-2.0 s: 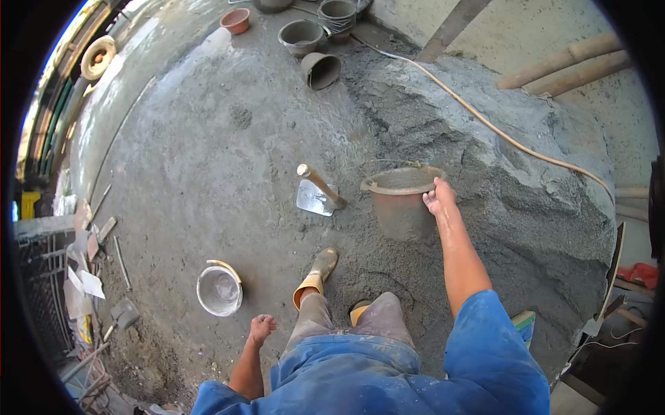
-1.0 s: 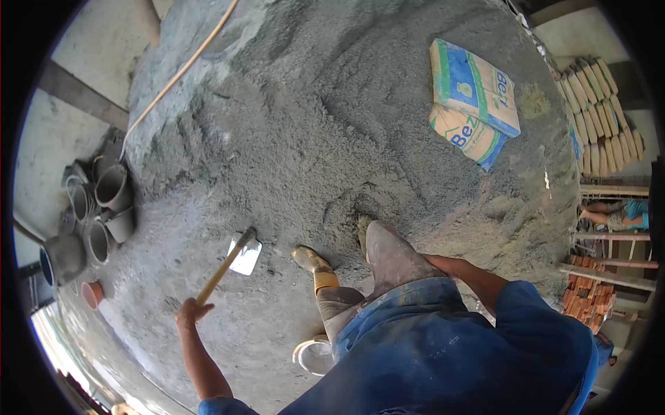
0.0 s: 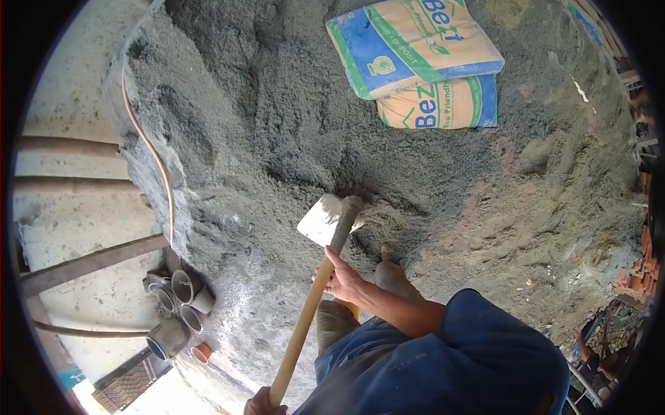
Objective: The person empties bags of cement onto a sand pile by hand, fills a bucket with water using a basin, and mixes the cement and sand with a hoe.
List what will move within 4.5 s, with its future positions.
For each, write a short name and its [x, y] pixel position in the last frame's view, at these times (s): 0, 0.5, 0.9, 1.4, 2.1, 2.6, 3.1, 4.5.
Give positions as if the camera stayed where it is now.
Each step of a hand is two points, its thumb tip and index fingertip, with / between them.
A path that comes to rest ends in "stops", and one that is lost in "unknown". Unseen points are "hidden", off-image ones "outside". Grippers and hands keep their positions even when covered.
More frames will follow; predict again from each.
wooden-handled hoe: [330, 259] [386, 197] [445, 179] [448, 163] [449, 156] [450, 156] [452, 160] [440, 197]
Bezt cement bag: [414, 44] [414, 44] [414, 44] [410, 60] [408, 64] [406, 68] [396, 77] [402, 91]
left hand: [288, 402]/[276, 395] [292, 295]/[297, 267] [342, 166]/[349, 160] [340, 13]/[336, 15] [335, 23]/[327, 27] [332, 20]/[331, 29] [323, 47]/[325, 62] [357, 228]/[368, 234]
right hand: [329, 248]/[321, 261] [402, 178]/[405, 183] [429, 176]/[433, 180] [436, 174]/[443, 174] [438, 165]/[444, 165] [440, 166]/[446, 166] [442, 168]/[447, 168] [429, 190]/[430, 196]

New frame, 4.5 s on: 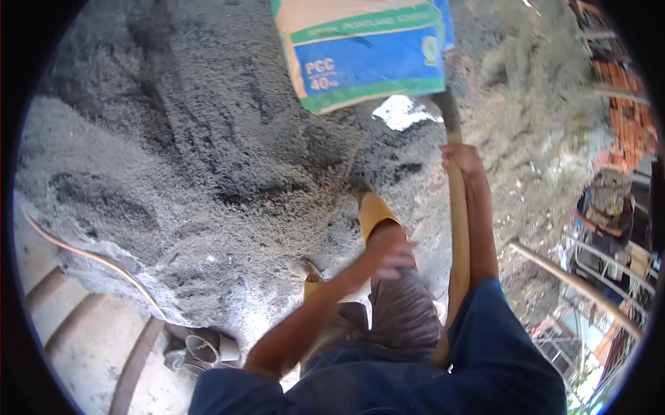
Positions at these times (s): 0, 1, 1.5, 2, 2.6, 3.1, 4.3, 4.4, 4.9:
wooden-handled hoe: [455, 150] [457, 246] [427, 164] [457, 197] [469, 183] [447, 167] [384, 180] [362, 180] [400, 181]
left hand: [403, 239]/[406, 233] [338, 319]/[336, 313] [385, 289]/[378, 280] [402, 288]/[395, 282] [402, 280]/[397, 271] [413, 270]/[408, 263] [354, 286]/[349, 283] [353, 291]/[346, 287] [357, 272]/[352, 267]
right hand: [441, 147]/[444, 153] [431, 259]/[439, 259] [404, 192]/[411, 190] [436, 229]/[445, 226] [457, 209]/[465, 209] [440, 183]/[447, 180] [364, 196]/[369, 197] [345, 194]/[350, 195] [374, 207]/[382, 204]

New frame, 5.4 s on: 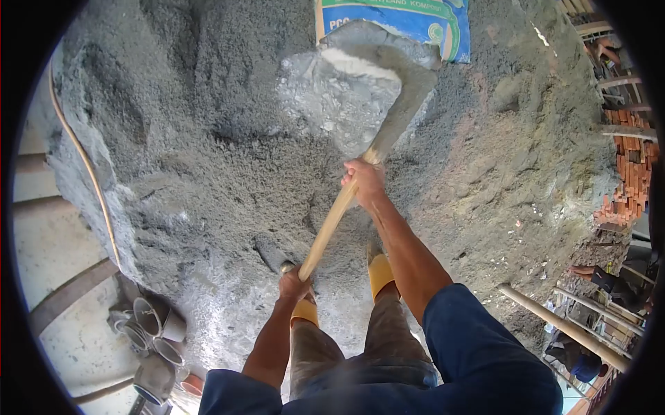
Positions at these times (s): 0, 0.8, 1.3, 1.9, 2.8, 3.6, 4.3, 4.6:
wooden-handled hoe: [370, 158] [475, 236] [431, 186] [397, 224] [293, 213] [259, 205] [323, 228] [313, 269]
left hand: [309, 274]/[306, 267] [463, 326]/[458, 312] [415, 291]/[407, 280] [349, 323]/[344, 314] [359, 330]/[354, 332] [308, 321]/[302, 321] [259, 332]/[256, 327] [261, 357]/[258, 356]
right hand: [345, 161]/[352, 162] [475, 238]/[477, 240] [429, 194]/[430, 197] [385, 236]/[386, 239] [303, 250]/[308, 239] [258, 235]/[263, 227] [290, 252]/[294, 253] [282, 294]/[289, 293]

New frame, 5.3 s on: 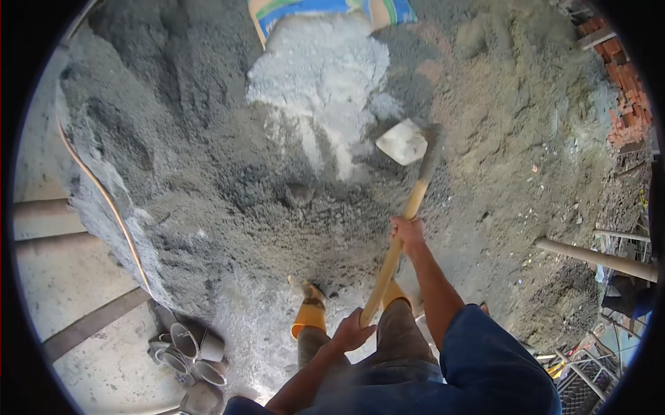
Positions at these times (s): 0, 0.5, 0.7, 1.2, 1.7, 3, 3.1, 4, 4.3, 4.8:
wooden-handled hoe: [416, 199] [508, 200] [509, 218] [495, 256] [500, 257] [489, 247] stops
left hand: [374, 324]/[365, 316] [319, 345]/[313, 340] [318, 344]/[314, 343] [312, 331]/[311, 332] [325, 353]/[327, 352] [382, 214]/[377, 218] [416, 187]/[407, 192] [415, 178]/[415, 182] [422, 109]/[419, 117] [438, 50]/[434, 59]
right hand: [393, 217]/[398, 220] [519, 214]/[524, 216] [525, 231]/[529, 234] [505, 278]/[506, 277] [531, 278]/[532, 277] [487, 229]/[485, 227] [490, 236]/[486, 227] [537, 147]/[532, 142] [548, 123]/[545, 122] [536, 129]/[533, 131]

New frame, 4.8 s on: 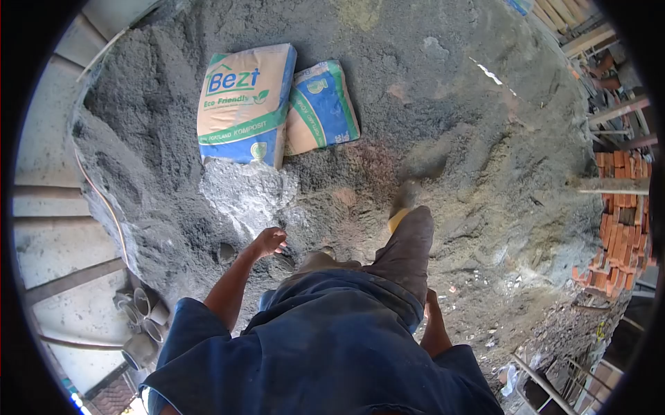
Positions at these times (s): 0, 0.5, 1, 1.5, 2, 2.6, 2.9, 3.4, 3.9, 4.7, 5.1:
left hand: [285, 236]/[285, 237] [347, 131]/[346, 136] [376, 275]/[384, 278] [480, 270]/[471, 270] [422, 315]/[422, 310] [367, 367]/[367, 362] [312, 381]/[313, 376] [287, 385]/[285, 386] [283, 387]/[282, 390] [291, 358]/[288, 349] [301, 381]/[301, 377]
right hand: [414, 288]/[413, 287] [486, 160]/[491, 162] [408, 42]/[403, 43] [377, 92]/[371, 94] [382, 152]/[378, 153] [299, 274]/[297, 271] [278, 295]/[279, 294] [211, 359]/[212, 357] [216, 354]/[217, 350] [210, 330]/[211, 327] [216, 351]/[217, 348]

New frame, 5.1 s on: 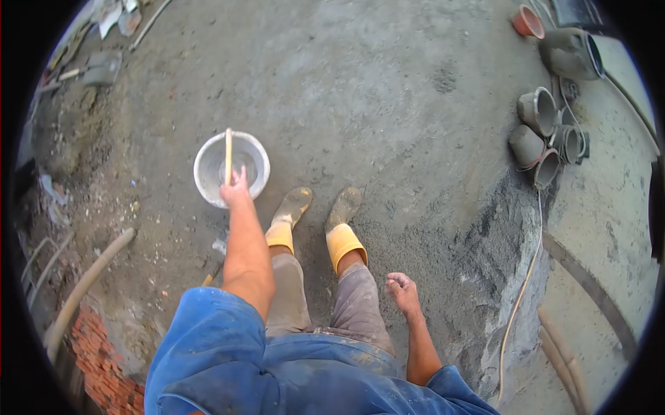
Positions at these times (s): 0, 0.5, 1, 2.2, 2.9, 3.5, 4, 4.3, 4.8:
white bucket with handle: [232, 169] [393, 83] hidden hidden [530, 4] [548, 1] [578, 7] hidden hidden
red plastic basin: [527, 22] [527, 22] [527, 22] [527, 22] [527, 20] [566, 17] hidden hidden hidden
left hand: [221, 185]/[226, 175] [451, 22]/outside unknown
right hand: [391, 281]/[389, 276] [495, 237]/[490, 227] [625, 115]/[613, 109] [587, 53]/[582, 56] [537, 32]/[534, 34] [578, 32]/[574, 30] unknown

